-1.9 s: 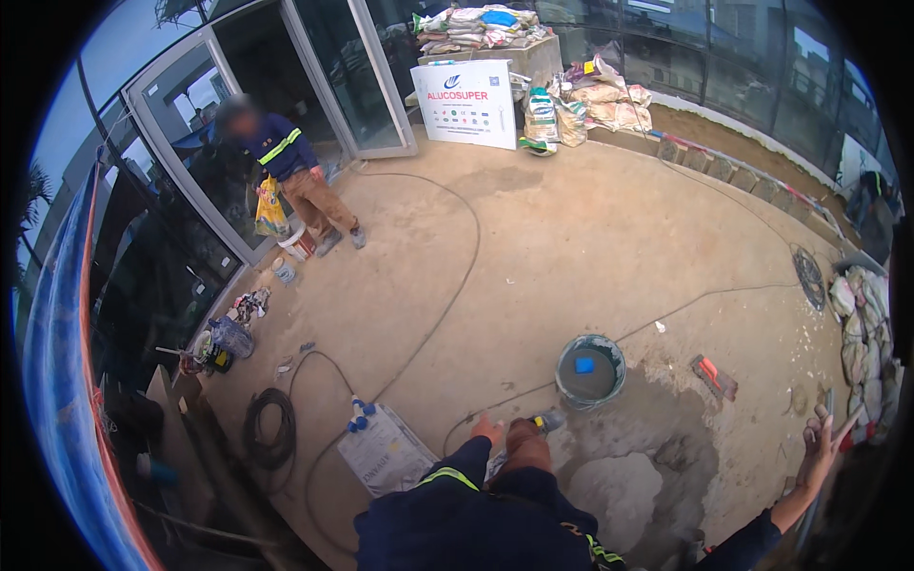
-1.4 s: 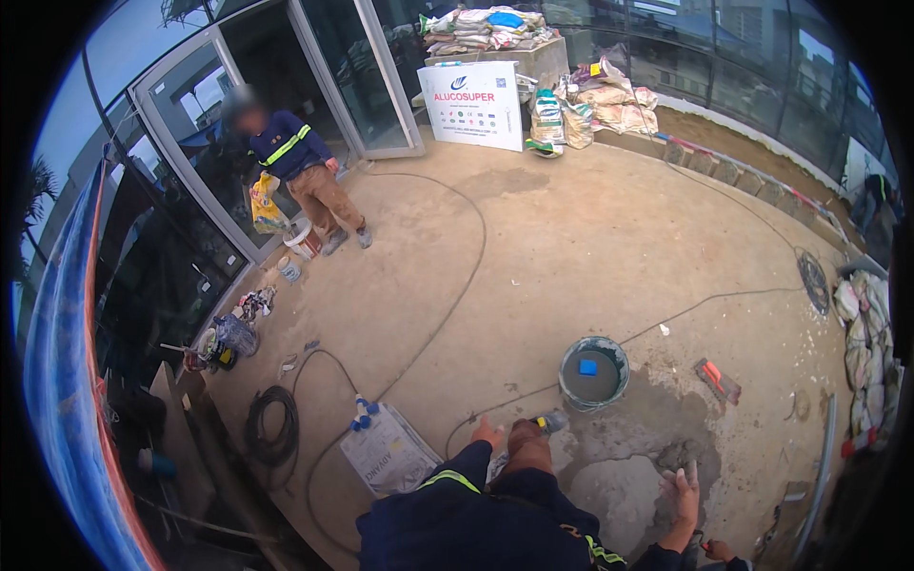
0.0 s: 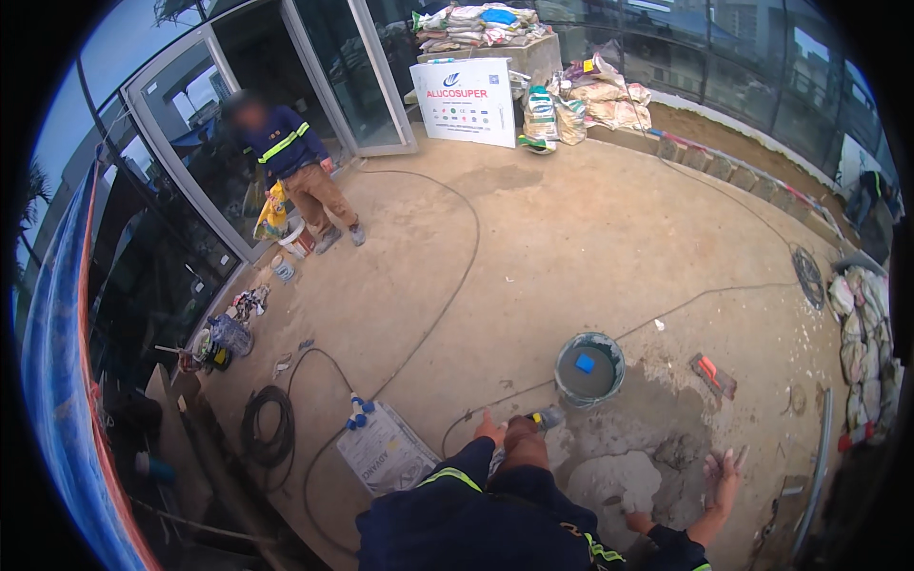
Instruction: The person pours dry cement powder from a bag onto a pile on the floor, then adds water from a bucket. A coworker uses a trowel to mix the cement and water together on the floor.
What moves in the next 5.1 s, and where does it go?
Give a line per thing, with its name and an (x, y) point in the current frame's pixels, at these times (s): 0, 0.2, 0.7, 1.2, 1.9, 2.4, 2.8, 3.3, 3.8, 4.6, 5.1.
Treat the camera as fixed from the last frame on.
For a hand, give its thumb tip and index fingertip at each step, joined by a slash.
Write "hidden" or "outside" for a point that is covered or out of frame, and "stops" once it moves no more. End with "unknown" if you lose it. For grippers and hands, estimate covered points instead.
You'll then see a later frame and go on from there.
left hand: (507, 425)/(483, 409) (503, 425)/(478, 409) (500, 431)/(476, 416) (507, 425)/(483, 410) (507, 423)/(485, 409) (499, 427)/(477, 410) (502, 425)/(481, 409) (502, 427)/(480, 410) (494, 426)/(484, 406) (524, 413)/(510, 393) (491, 428)/(474, 414)
right hand: (733, 450)/(748, 445) (818, 408)/(834, 401) (669, 457)/(671, 446) (607, 513)/(604, 511) (609, 514)/(605, 517) (602, 523)/(601, 520) (605, 518)/(601, 520) (606, 517)/(604, 516) (603, 523)/(598, 523) (593, 535)/(589, 534) (618, 506)/(614, 506)

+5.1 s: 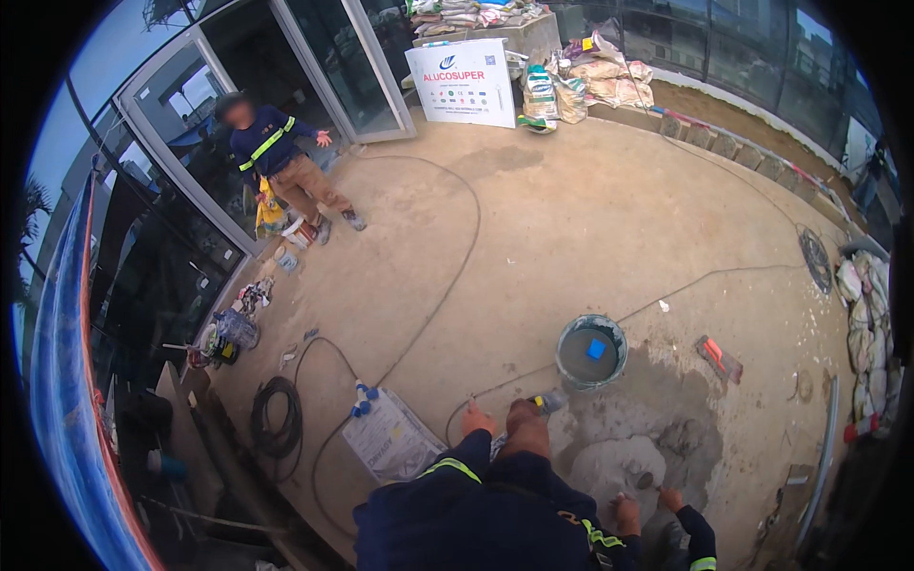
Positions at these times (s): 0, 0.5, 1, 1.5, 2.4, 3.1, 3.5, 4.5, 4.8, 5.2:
left hand: (490, 414)/(472, 400) (495, 405)/(481, 388) (504, 341)/(493, 321) (494, 390)/(485, 367) (448, 307)/(433, 296) (475, 279)/(470, 269) (465, 318)/(463, 301) (520, 295)/(517, 297) (536, 276)/(537, 276) (548, 275)/(549, 278)
right hand: (618, 494)/(615, 493) (604, 495)/(599, 496) (604, 454)/(603, 454) (584, 529)/(583, 525) (592, 350)/(599, 348) (566, 439)/(563, 440) (756, 373)/(796, 357) (550, 456)/(551, 455) (557, 396)/(560, 400) (489, 418)/(488, 419)

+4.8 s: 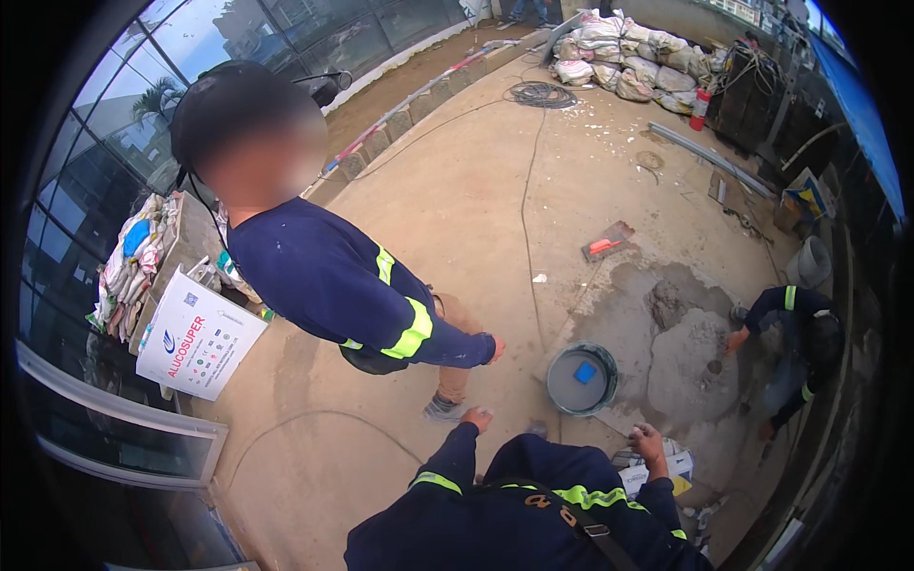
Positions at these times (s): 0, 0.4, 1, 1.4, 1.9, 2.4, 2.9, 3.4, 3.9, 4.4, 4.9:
left hand: (491, 414)/(487, 411) (493, 401)/(493, 399) (509, 401)/(507, 400) (506, 410)/(504, 408) (507, 390)/(506, 390) (492, 362)/(486, 357) (592, 262)/(594, 271) (659, 203)/(655, 210) (667, 176)/(658, 168) (627, 166)/(642, 170) (624, 203)/(632, 211)
right hand: (636, 431)/(635, 427) (629, 492)/(627, 493) (639, 474)/(638, 472) (638, 466)/(636, 463) (637, 465)/(635, 465) (616, 489)/(615, 488) (656, 351)/(660, 332) (668, 298)/(671, 293) (636, 250)/(642, 248) (618, 279)/(623, 273) (622, 276)/(627, 275)

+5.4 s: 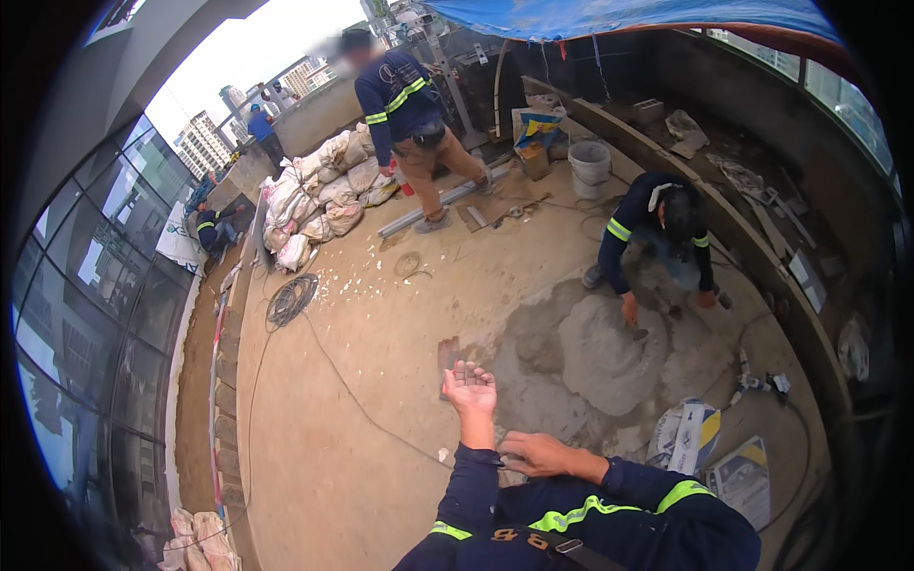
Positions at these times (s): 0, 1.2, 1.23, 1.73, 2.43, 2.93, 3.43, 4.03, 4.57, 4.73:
left hand: (444, 372)/(460, 365) (540, 421)/(530, 417) (541, 423)/(531, 422) (488, 426)/(496, 429) (534, 500)/(531, 505) (545, 503)/(545, 501) (555, 504)/(555, 506) (558, 494)/(565, 501) (559, 492)/(557, 504) (560, 492)/(554, 499)
right hand: (508, 466)/(505, 455) (501, 488)/(505, 482) (503, 491)/(505, 485) (573, 415)/(574, 414) (566, 485)/(563, 490) (562, 501)/(566, 500) (555, 495)/(556, 493) (563, 492)/(561, 501) (576, 480)/(576, 488) (571, 482)/(571, 487)

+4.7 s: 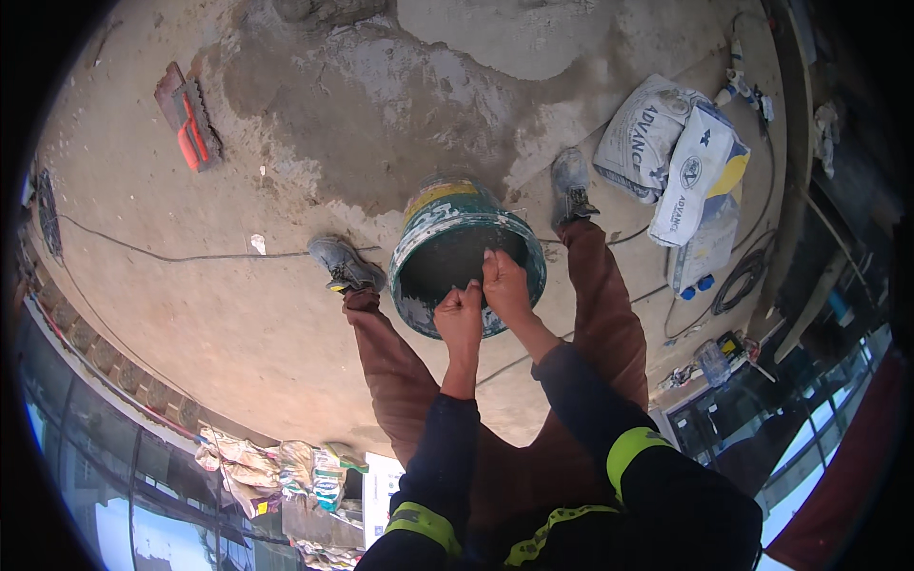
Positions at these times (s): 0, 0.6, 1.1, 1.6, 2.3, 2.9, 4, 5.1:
green plastic bucket: (464, 261) (464, 261) (463, 261) (472, 261) (481, 258) (483, 253) stops
left hand: (471, 283)/(467, 307) (410, 308)/(392, 299) (421, 311)/(399, 295) (434, 318)/(423, 305) (454, 317)/(440, 303) (455, 314)/(440, 302) (447, 316)/(435, 302) (439, 318)/(426, 295)
right hand: (487, 258)/(489, 263) (490, 281)/(487, 268) (487, 285)/(488, 257) (441, 246)/(449, 234) (473, 263)/(475, 261) (477, 269)/(476, 268) (468, 266)/(470, 258) (549, 244)/(548, 226)

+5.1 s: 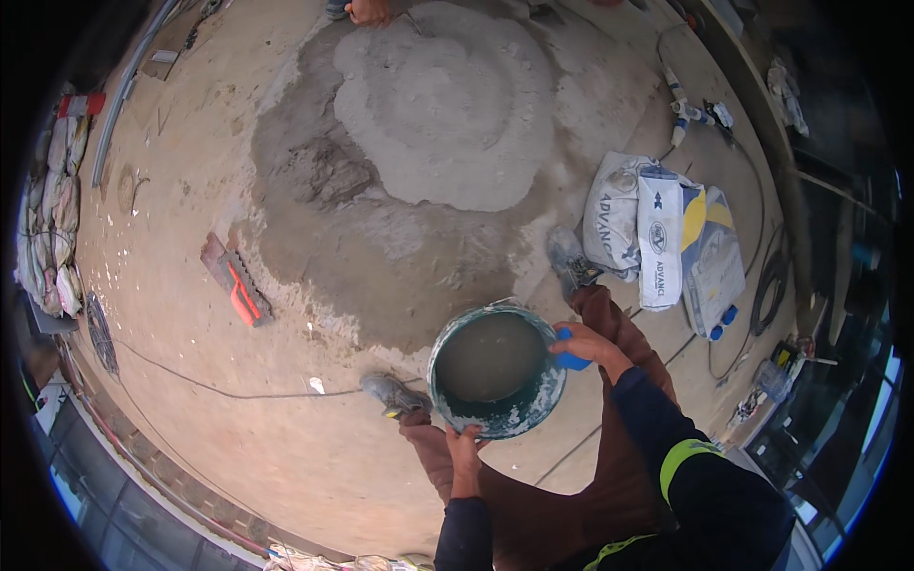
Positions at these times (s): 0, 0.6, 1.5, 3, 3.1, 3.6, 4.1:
green plastic bucket: (497, 370) (479, 322) (455, 198) (460, 191) (454, 195) (459, 193) (455, 206)
blue sponge: (570, 351) (568, 294) (540, 256) (527, 239) (528, 240) (528, 239) (541, 256)
left hand: (476, 428)/(462, 412) (457, 396)/(441, 380) (422, 252)/(416, 254) (414, 215)/(424, 228) unknown
right hand: (550, 349)/(550, 333) (549, 273)/(538, 274) (536, 210)/(516, 215) (530, 194)/(511, 203) (529, 194)/(510, 205) (530, 193)/(512, 206) (533, 216)/(519, 216)

